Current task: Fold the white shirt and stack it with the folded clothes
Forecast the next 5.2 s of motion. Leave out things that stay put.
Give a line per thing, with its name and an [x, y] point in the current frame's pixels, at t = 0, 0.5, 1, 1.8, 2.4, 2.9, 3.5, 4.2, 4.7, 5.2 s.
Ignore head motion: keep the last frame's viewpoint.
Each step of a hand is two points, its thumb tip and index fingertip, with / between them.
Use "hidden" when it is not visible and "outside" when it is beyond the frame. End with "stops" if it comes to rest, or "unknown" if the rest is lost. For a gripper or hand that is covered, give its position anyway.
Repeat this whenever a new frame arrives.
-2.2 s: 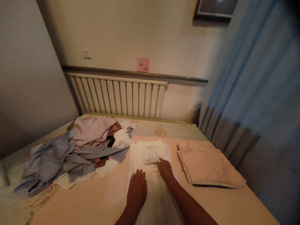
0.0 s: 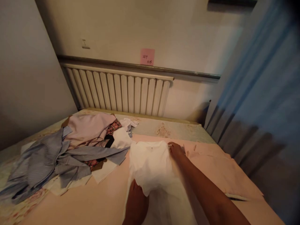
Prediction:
white shirt: [156, 181] [156, 182] [158, 183] [156, 186] [152, 187] stops
left hand: [145, 189]/[151, 176] [145, 189]/[149, 183] [146, 188]/[149, 187] [146, 190]/[148, 186] [144, 191]/[147, 182] [130, 188]/[133, 179] [126, 184]/[129, 178] [129, 188]/[134, 185] stops
right hand: [169, 141]/[170, 140] [162, 141]/[163, 140] [170, 146]/[167, 142] [153, 167]/[154, 157] [149, 179]/[149, 169] stops

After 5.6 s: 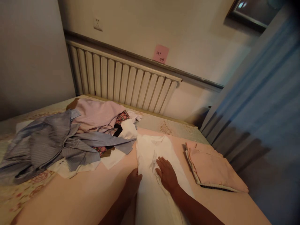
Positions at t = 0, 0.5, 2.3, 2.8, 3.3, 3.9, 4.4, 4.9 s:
white shirt: [157, 178] [157, 178] [157, 177] [157, 174] [157, 175] [157, 172] [155, 181] [158, 191]
left hand: [141, 175]/[144, 172] [141, 176]/[144, 172] [140, 178]/[143, 176] [141, 182]/[143, 177] [140, 181]/[143, 175] [137, 178]/[140, 172] [138, 177]/[140, 173] [139, 215]/[139, 211]
right hand: [158, 169]/[156, 161] [158, 169]/[156, 161] [150, 143]/[148, 144] [136, 140]/[139, 141] [141, 136]/[143, 135] [145, 128]/[147, 127] [168, 166]/[167, 157] [179, 210]/[175, 194]

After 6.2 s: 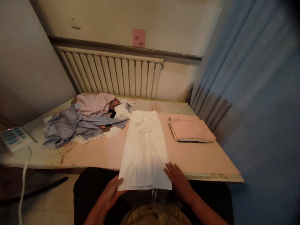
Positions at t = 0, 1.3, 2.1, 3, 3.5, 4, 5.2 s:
white shirt: [145, 150] [145, 149] [145, 149] [145, 152] [146, 140] [146, 136] [147, 144]
left hand: [126, 177]/[128, 174] [115, 173]/[119, 163] [121, 166]/[129, 158] [123, 170]/[131, 161] [131, 144]/[135, 146] [130, 143]/[132, 145] [124, 158]/[126, 153]
right hand: [174, 179]/[164, 169] [171, 175]/[165, 167] [170, 166]/[163, 161] [167, 169]/[162, 160] [165, 149]/[166, 150] unknown

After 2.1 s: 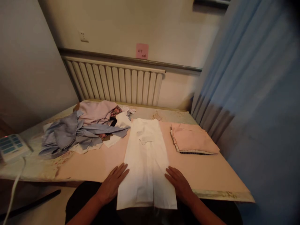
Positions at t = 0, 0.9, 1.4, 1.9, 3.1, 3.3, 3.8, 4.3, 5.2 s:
white shirt: [147, 161] [147, 164] [148, 152] [148, 147] [149, 155] stops
left hand: [120, 180]/[130, 170] [123, 185]/[132, 175] [132, 156]/[136, 157] [131, 154]/[133, 156] [124, 170]/[126, 165] [124, 171]/[126, 165] [130, 168]/[129, 159] [147, 167]/[149, 158] [136, 166]/[135, 157]
right hand: [173, 181]/[165, 175] [171, 185]/[164, 174] [168, 162]/[168, 163] unknown

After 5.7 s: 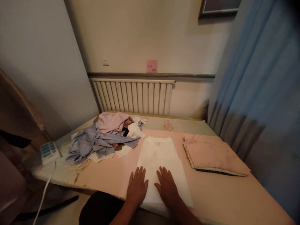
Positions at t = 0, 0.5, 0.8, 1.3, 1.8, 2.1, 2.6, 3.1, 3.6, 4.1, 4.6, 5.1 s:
right hand: [157, 182]/[157, 172] [162, 179]/[162, 169] [165, 180]/[165, 170] stops

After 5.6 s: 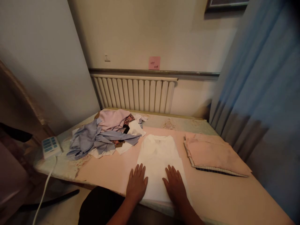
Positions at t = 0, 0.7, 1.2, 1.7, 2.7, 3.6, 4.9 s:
left hand: [145, 177]/[146, 167] [157, 175]/[159, 165] [155, 166]/[154, 156] [153, 169]/[154, 159] [147, 167]/[146, 158] [151, 176]/[152, 165] [135, 189]/[140, 177]
right hand: [164, 178]/[165, 169] [165, 178]/[166, 169] [165, 178]/[165, 168] [161, 175]/[160, 166] [169, 169]/[170, 161] [171, 183]/[168, 172] [188, 195]/[181, 182]

